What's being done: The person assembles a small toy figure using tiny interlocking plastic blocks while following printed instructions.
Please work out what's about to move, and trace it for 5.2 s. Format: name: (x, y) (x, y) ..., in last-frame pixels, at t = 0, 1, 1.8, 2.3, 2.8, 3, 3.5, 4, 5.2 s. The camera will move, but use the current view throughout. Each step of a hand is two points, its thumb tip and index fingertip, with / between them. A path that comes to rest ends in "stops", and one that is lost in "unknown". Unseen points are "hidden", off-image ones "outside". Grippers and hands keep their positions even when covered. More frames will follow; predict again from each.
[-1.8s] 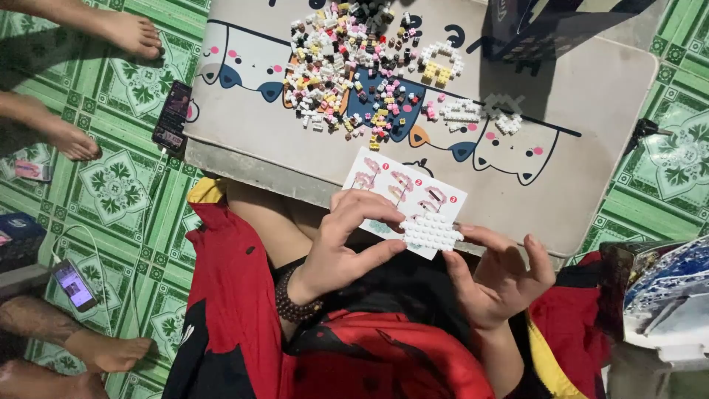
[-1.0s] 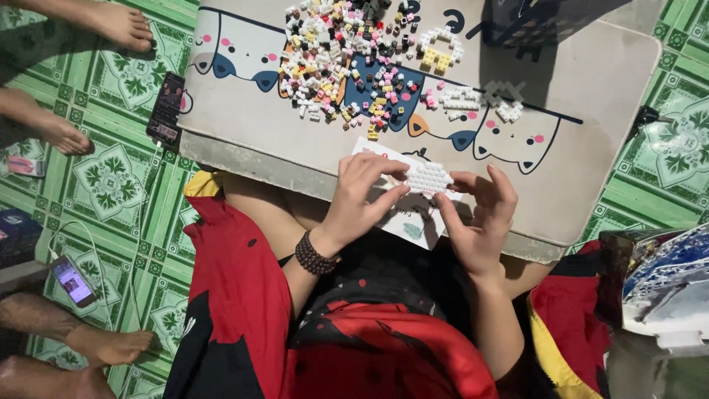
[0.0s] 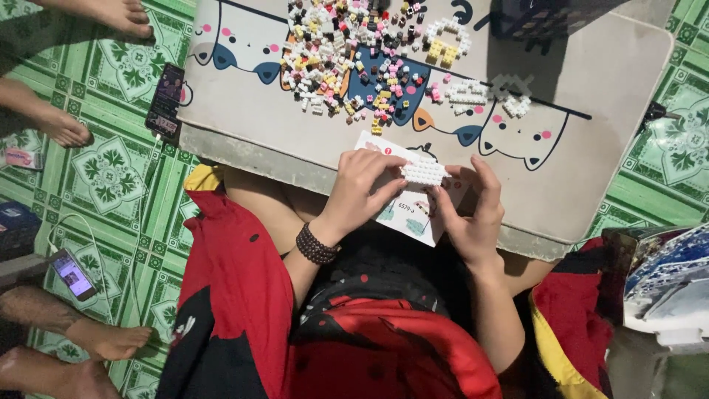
white block assembly: (424, 172) (419, 172) (419, 172) (419, 165) (421, 168) (421, 168) (410, 184) stops
small yellow block: (377, 130) (377, 130) (377, 130) (377, 130) (374, 131) (373, 141) (378, 156) (384, 171) (386, 169)
left hand: (405, 182)/(405, 164) (358, 152)/(364, 143) (354, 144)/(363, 138) (344, 129)/(359, 121) (383, 138)/(370, 129) (386, 144)/(382, 139) (396, 167)/(398, 162) (376, 161)/(378, 157) (388, 173)/(387, 165)
right hand: (438, 187)/(475, 154) (377, 303)/(369, 297) (364, 296)/(361, 291) (426, 181)/(438, 150) (421, 189)/(434, 167) (421, 188)/(431, 167) (409, 199)/(420, 174) stops

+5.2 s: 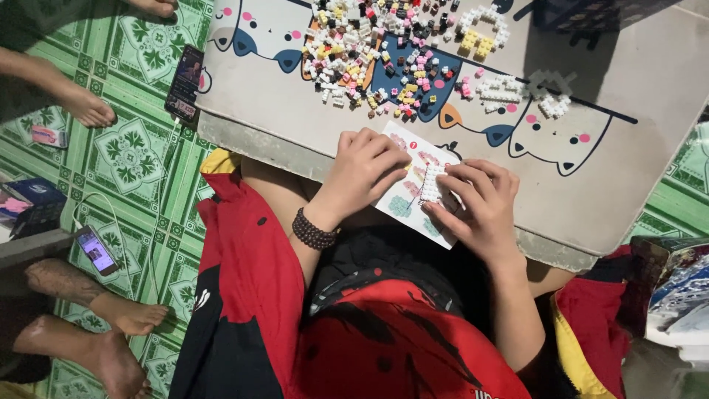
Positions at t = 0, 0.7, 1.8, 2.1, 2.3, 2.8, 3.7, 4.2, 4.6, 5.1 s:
small yellow block: (408, 166) (424, 175) (427, 175) hidden hidden hidden (426, 172) (434, 167) stops
left hand: (409, 171)/(409, 163) (427, 180)/(425, 171) (433, 179)/(426, 171) (433, 178)/(425, 170) (432, 175)/(427, 168) (427, 169)/(423, 170) (392, 166)/(407, 157) (352, 99)/(357, 87) (357, 95)/(364, 92) (370, 103)/(369, 102)

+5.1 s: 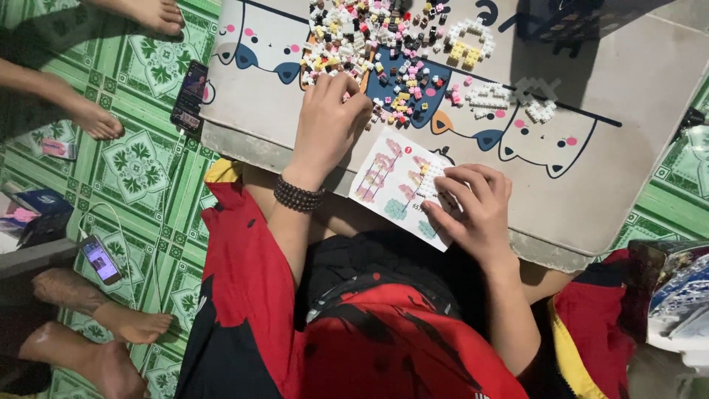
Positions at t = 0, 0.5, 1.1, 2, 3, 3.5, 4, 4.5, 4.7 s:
small yellow block: hidden (374, 129) (406, 188) (416, 178) stops
left hand: (364, 111)/(363, 110) (371, 126)/(369, 127) (408, 193)/(399, 184) (416, 183)/(416, 173) (416, 180)/(412, 173) (416, 181)/(417, 173) (416, 181)/(416, 173) (413, 181)/(411, 177) (415, 183)/(421, 168)

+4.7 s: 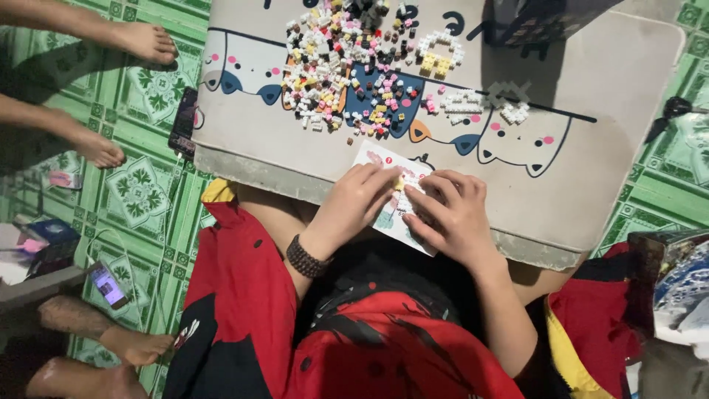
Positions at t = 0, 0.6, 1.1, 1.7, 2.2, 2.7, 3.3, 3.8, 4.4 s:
left hand: (396, 190)/(400, 176) (335, 131)/(341, 116) (375, 112)/(369, 103) (391, 196)/(397, 192) (398, 191)/(388, 190) (395, 193)/(399, 188) (403, 198)/(398, 187) (401, 201)/(397, 190) (401, 196)/(402, 186)
right hand: (406, 217)/(406, 192) (406, 214)/(411, 186) (407, 210)/(417, 181) (408, 208)/(418, 183) (409, 207)/(418, 183) (410, 209)/(419, 185) (412, 206)/(416, 189) stops

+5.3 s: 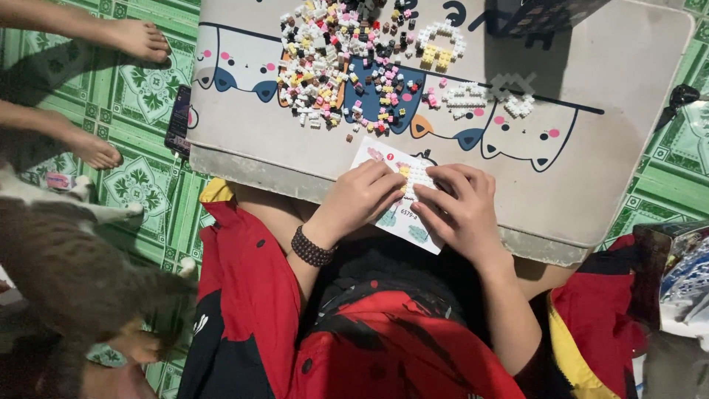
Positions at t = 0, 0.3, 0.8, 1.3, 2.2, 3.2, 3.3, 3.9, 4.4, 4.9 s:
left hand: (403, 192)/(406, 181) (404, 191)/(406, 179) (402, 192)/(400, 187) (389, 187)/(393, 179) (399, 110)/(385, 106) (397, 192)/(395, 183) (401, 193)/(400, 185) stops

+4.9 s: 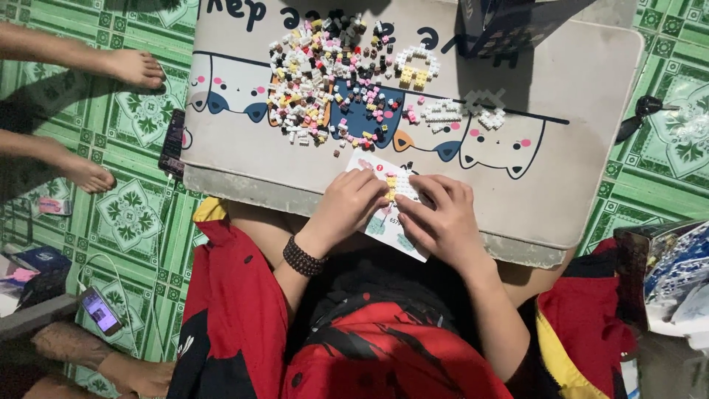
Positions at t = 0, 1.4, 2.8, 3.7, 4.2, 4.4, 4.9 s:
small yellow block: (390, 197) (391, 198) (389, 199) (402, 202) (408, 201) stops
left hand: (390, 199)/(387, 191) (388, 199)/(389, 191) (385, 173)/(390, 167) (323, 175)/(336, 160) (307, 170)/(317, 151) (309, 169)/(320, 156) (312, 170)/(325, 160)
right hand: (401, 216)/(395, 200) (401, 215)/(395, 199) (400, 211)/(404, 189) (406, 207)/(413, 175) (424, 190)/(431, 163) (476, 148)/(491, 123) (438, 77)/(442, 54)

